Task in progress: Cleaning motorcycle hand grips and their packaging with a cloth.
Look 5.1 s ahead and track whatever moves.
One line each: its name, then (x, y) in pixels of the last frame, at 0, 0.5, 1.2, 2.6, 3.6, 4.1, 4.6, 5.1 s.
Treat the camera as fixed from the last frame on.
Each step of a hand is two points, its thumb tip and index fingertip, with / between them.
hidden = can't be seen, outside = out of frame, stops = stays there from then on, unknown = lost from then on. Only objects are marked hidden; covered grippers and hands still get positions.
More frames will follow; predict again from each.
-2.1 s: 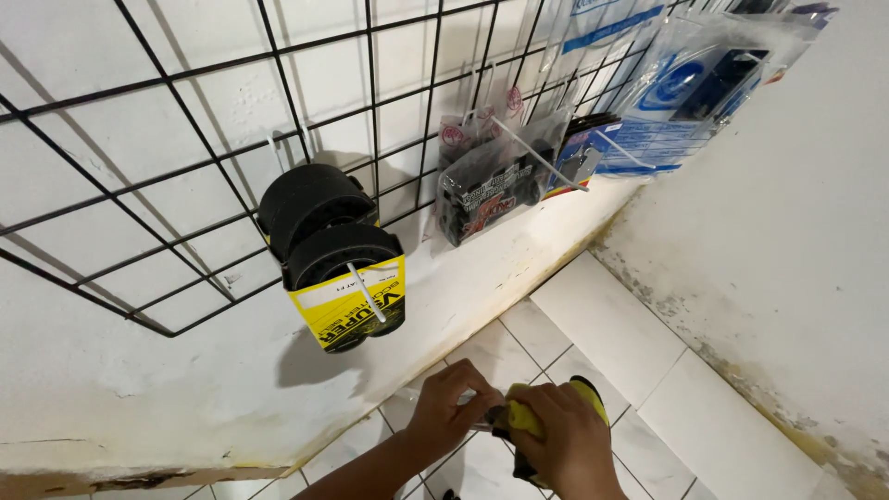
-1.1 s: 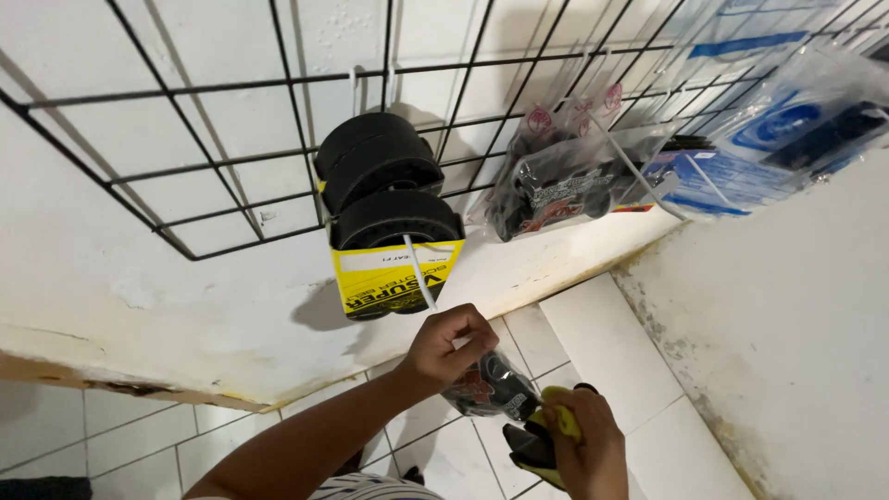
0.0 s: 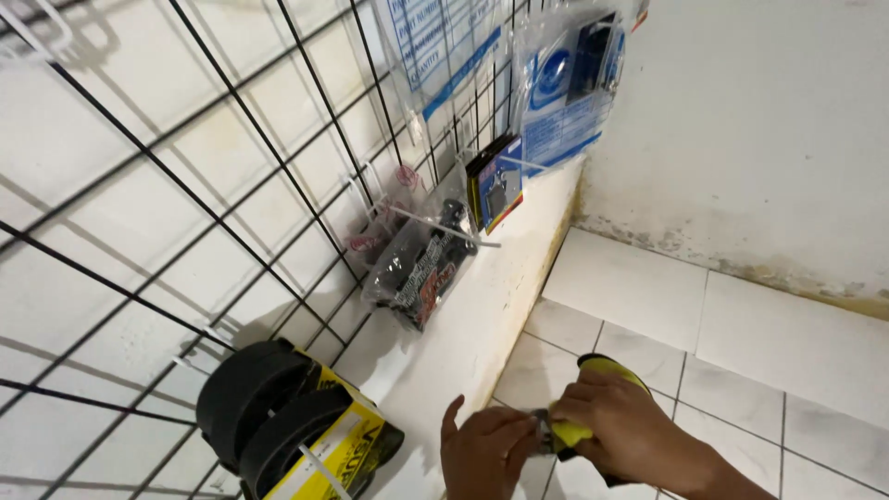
black hand grips in clear plastic bag: (539, 431) (521, 417) (502, 402) hidden (520, 424) (494, 416) (494, 422) (510, 424)
yellow cloth with black trim: (589, 410) (588, 407) (627, 426) (540, 443) (576, 447) (616, 422) (585, 432) (578, 403)
left hand: (535, 439)/(535, 427) (540, 456)/(535, 444) (438, 404)/(435, 404) (498, 413)/(505, 406) (491, 422)/(497, 421) (418, 410)/(437, 414) (414, 405)/(436, 397) (481, 433)/(442, 380)
right hand: (581, 447)/(558, 423) (583, 456)/(553, 432) (632, 394)/(617, 357) (525, 443)/(513, 388) (567, 426)/(543, 399) (653, 408)/(639, 385) (595, 449)/(578, 356) (564, 403)/(548, 365)

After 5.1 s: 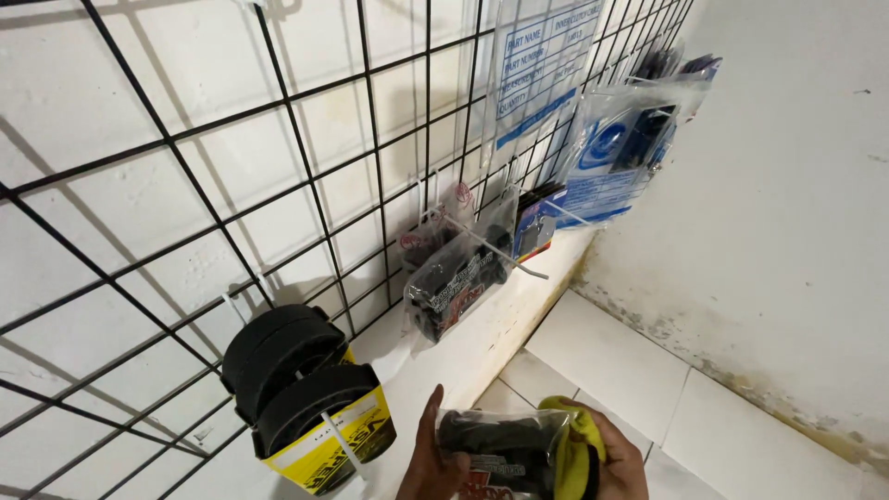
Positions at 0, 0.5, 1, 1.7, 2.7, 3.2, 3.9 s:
black hand grips in clear plastic bag: (500, 453) (486, 438) (498, 446) (502, 453) (498, 448) stops
yellow cloth with black trim: (574, 450) (569, 486) (584, 477) (579, 487) (572, 498) outside (573, 499)
left hand: (470, 454)/(440, 393) (457, 434)/(441, 404) (477, 448)/(458, 417) (482, 455)/(462, 421) (475, 451)/(453, 418) (473, 447)/(452, 416) (470, 442)/(453, 412)
right hand: (560, 446)/(552, 406) (561, 459)/(558, 426) (579, 438)/(576, 395) (577, 445)/(576, 416) (564, 457)/(564, 423) (565, 462)/(567, 437) (567, 452)/(567, 422)

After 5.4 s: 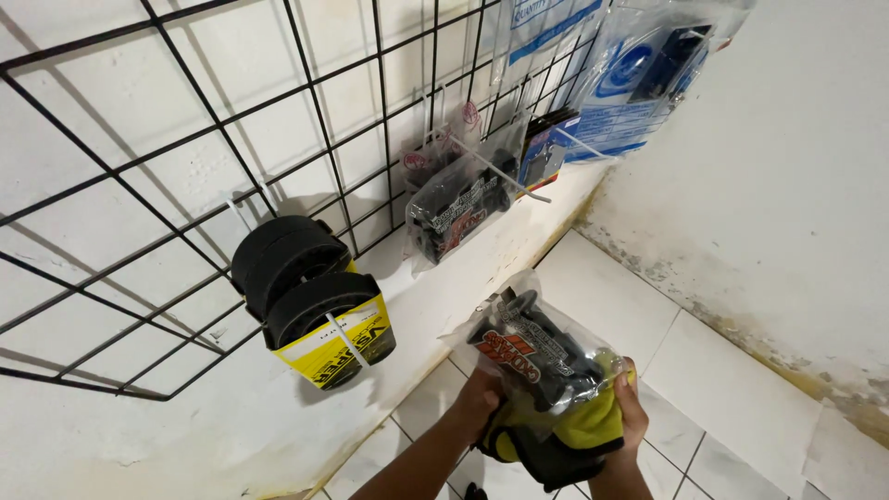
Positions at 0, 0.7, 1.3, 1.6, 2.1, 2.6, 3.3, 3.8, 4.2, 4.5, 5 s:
black hand grips in clear plastic bag: (539, 350) (521, 351) (509, 342) (513, 355) (510, 346) (511, 343) (517, 324) (515, 336) (534, 333) (514, 338) (514, 329)
yellow cloth with black trim: (567, 433) (581, 392) (551, 391) (587, 415) (549, 369) (555, 377) (561, 362) (554, 351) (646, 411) (583, 341) (556, 365)
left hand: (489, 396)/(527, 347) (512, 373)/(507, 312) (481, 351)/(490, 315) (486, 348)/(491, 305) (475, 352)/(499, 338) (474, 348)/(489, 316) (487, 332)/(499, 302) (482, 326)/(489, 291) (488, 320)/(505, 285) (494, 321)/(532, 306) (467, 320)/(491, 299)
right hand: (607, 369)/(594, 360) (581, 378)/(591, 353) (506, 428)/(484, 385) (577, 418)/(561, 386) (483, 405)/(482, 345) (506, 431)/(482, 395) (504, 378)/(505, 330) (534, 338)/(555, 291) (631, 386)/(641, 357) (519, 391)/(536, 315) (519, 421)/(500, 400)

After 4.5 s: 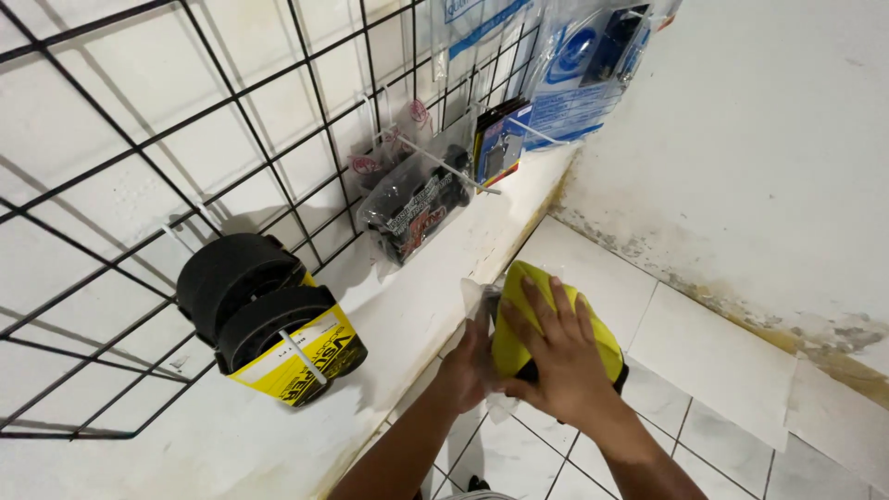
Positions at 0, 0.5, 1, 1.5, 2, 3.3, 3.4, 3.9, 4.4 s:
black hand grips in clear plastic bag: (489, 333) (488, 324) (491, 332) (479, 337) (484, 334) (508, 363) (510, 363) (494, 329) (486, 359)
yellow cloth with black trim: (553, 331) (531, 356) (571, 336) (524, 340) (544, 404) (552, 408) (554, 408) (559, 363) (557, 364)
left hand: (467, 319)/(504, 299) (440, 320)/(464, 296) (437, 315)/(462, 289) (458, 331)/(471, 305) (432, 323)/(459, 289) (480, 400)/(475, 308) (483, 396)/(479, 308) (445, 329)/(478, 318) (444, 330)/(482, 306)
right hand: (495, 386)/(505, 309) (499, 416)/(478, 397) (521, 393)/(528, 343) (489, 354)/(498, 303) (534, 354)/(531, 318) (555, 364)/(547, 352) (557, 365)/(549, 352) (526, 385)/(533, 365) (542, 398)/(553, 344)

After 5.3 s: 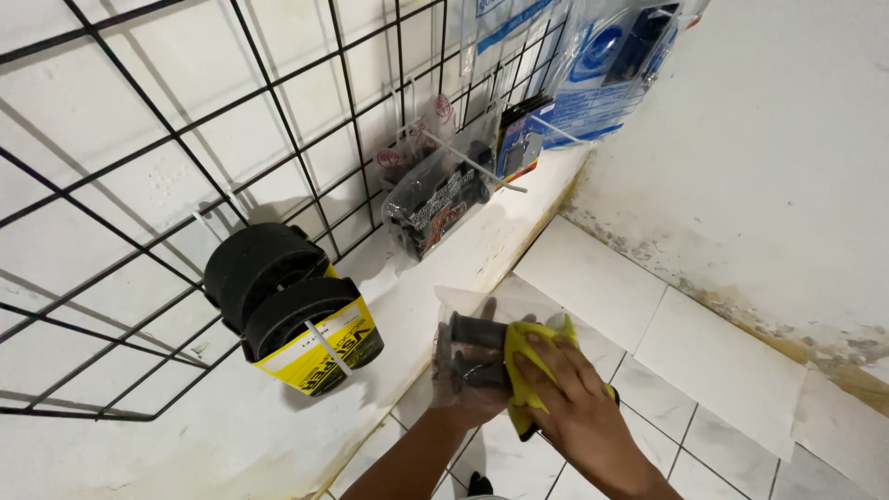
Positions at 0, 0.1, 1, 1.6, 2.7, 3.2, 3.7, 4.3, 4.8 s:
black hand grips in clear plastic bag: (486, 353) (487, 355) (483, 366) (498, 358) (486, 363) (501, 370) (478, 388) (494, 374) (501, 373)
yellow cloth with black trim: (542, 369) (551, 385) (552, 361) (610, 372) (554, 379) (635, 386) (559, 391) (550, 381) (618, 395)
left hand: (474, 357)/(498, 316) (440, 329)/(489, 304) (462, 334)/(496, 303) (453, 325)/(494, 300) (454, 330)/(495, 304) (451, 331)/(501, 309) (471, 348)/(521, 313) (470, 367)/(506, 314) (454, 339)/(499, 312)
right hand: (521, 413)/(518, 358) (547, 415)/(539, 367) (503, 411)/(506, 348) (592, 408)/(609, 356) (523, 412)/(526, 354) (625, 401)/(652, 344) (488, 450)/(493, 364) (514, 421)/(525, 344) (603, 412)/(617, 349)

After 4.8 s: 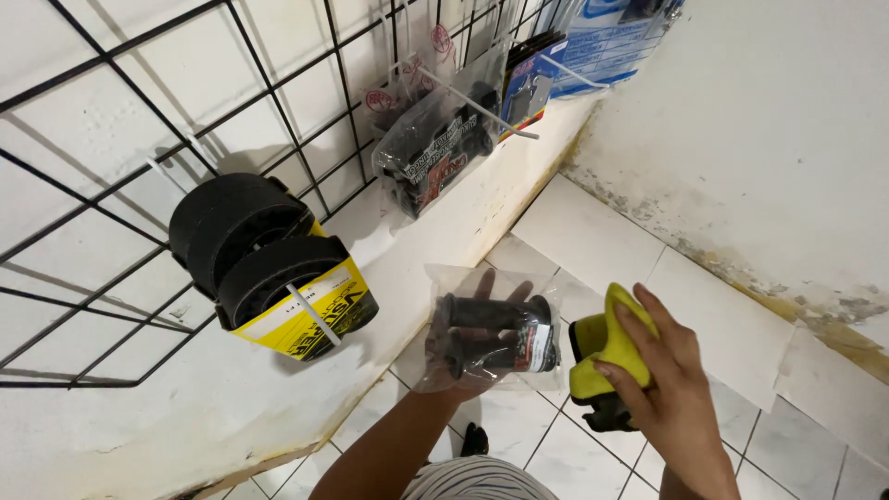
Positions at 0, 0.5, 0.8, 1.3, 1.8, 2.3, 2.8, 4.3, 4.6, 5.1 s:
black hand grips in clear plastic bag: (492, 335) (464, 348) (469, 340) (487, 328) (495, 341) (465, 356) (470, 356) (478, 334) (458, 320) (473, 336)
yellow cloth with black trim: (611, 357) (539, 351) (539, 348) (548, 365) (597, 332) (548, 354) (549, 351) (541, 374) (562, 397) (527, 383)
left hand: (444, 301)/(490, 273) (447, 320)/(489, 280) (440, 325)/(482, 280) (437, 297)/(488, 271) (449, 305)/(497, 277) (446, 305)/(496, 280) (445, 310)/(497, 283) (423, 300)/(481, 274) (444, 317)/(468, 257) (430, 335)/(487, 284)
right hand: (595, 373)/(612, 310) (478, 397)/(480, 320) (490, 383)/(496, 311) (531, 382)/(547, 321) (577, 376)/(601, 321) (481, 402)/(483, 327) (488, 373)/(492, 303) (538, 370)/(551, 317) (567, 380)/(555, 339) (539, 350)/(527, 318)

